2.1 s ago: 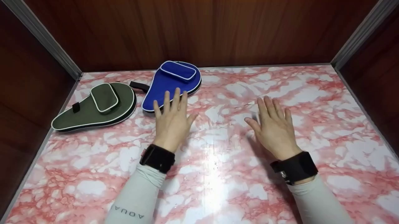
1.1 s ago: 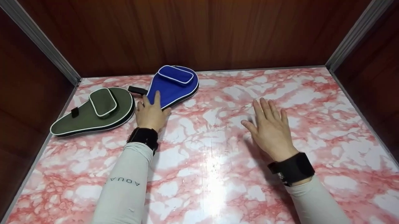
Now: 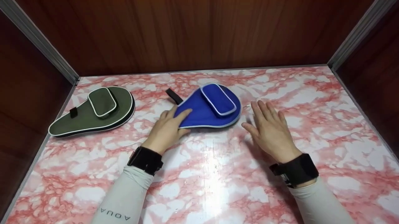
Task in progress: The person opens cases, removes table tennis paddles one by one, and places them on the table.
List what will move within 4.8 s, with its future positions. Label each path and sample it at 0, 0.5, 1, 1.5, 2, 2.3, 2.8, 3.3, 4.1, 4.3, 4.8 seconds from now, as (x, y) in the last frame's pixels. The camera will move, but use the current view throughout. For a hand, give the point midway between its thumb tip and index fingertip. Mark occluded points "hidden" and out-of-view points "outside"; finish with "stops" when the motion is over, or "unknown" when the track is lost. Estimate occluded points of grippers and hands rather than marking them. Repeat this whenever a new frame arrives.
blue paddle case: (208, 109) (221, 122) (226, 127) (228, 132) stops
left hand: (194, 116) (206, 127) (210, 131) (212, 133) (210, 127) (237, 129) (244, 133) unknown
right hand: (252, 111) (247, 113) (246, 115) (245, 118) (247, 120) (249, 121) (257, 114) (253, 110) (268, 126) (269, 130) (273, 132)

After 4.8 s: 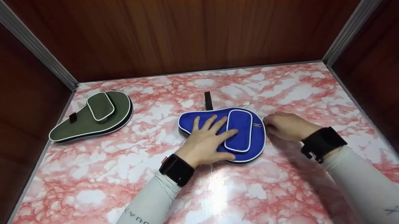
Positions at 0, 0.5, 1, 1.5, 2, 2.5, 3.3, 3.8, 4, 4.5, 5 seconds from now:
blue paddle case: (224, 133) (224, 133) (224, 133) (224, 133) (224, 131) (225, 124) stops
right hand: (269, 129) (272, 131) (273, 135) (272, 139) (271, 138) (270, 120) (271, 123) (273, 130) (272, 132) (270, 138) (266, 140)

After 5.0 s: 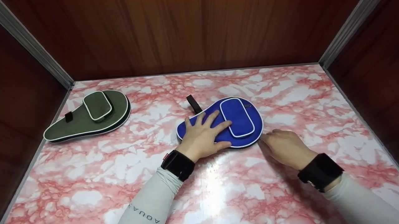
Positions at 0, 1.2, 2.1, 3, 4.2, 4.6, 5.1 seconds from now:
blue paddle case: (223, 125) (223, 120) (223, 120) (223, 120) (221, 118) stops
right hand: (264, 141) (265, 124) (258, 135) (248, 142) (254, 125) (252, 127) (251, 132)

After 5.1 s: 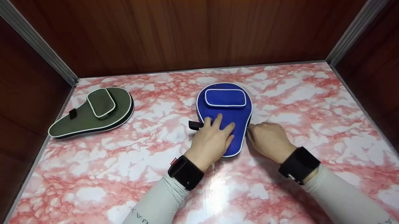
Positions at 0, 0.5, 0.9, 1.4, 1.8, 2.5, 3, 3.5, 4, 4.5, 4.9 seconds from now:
right hand: (255, 131) (252, 140) (251, 146) (256, 144) (259, 141) (261, 137) (262, 149) (257, 156) (248, 161) (240, 162) (233, 160)

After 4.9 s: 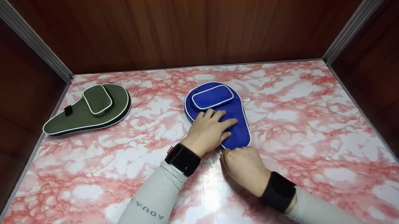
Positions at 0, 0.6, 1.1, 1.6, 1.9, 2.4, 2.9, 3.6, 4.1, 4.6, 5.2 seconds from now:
blue paddle case: (218, 114) (218, 114) (219, 114) (215, 111) (214, 111) (214, 111) (215, 110) (214, 112) (213, 113) (210, 115) (202, 117)
left hand: (237, 124) (237, 124) (236, 123) (230, 122) (230, 122) (225, 116) (225, 114) (215, 112) (208, 117) (198, 123) (184, 131)
right hand: (231, 157) (226, 154) (250, 144) (258, 116) (254, 106) (255, 108) (252, 110) (247, 112) (247, 112) (247, 112) (229, 118)

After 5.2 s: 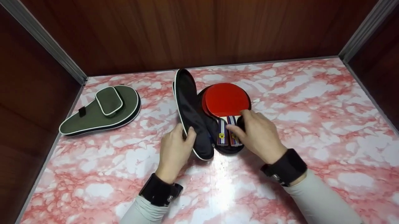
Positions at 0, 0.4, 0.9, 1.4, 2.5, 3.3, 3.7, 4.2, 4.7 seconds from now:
red table tennis paddle: (228, 108) (228, 109) (227, 109) (227, 108) (241, 102) (284, 90) (301, 84) (313, 82) (315, 82)
right hand: (238, 120) (234, 127) (236, 130) (240, 125) (257, 119) (296, 107) (311, 103) (322, 101) (323, 102)

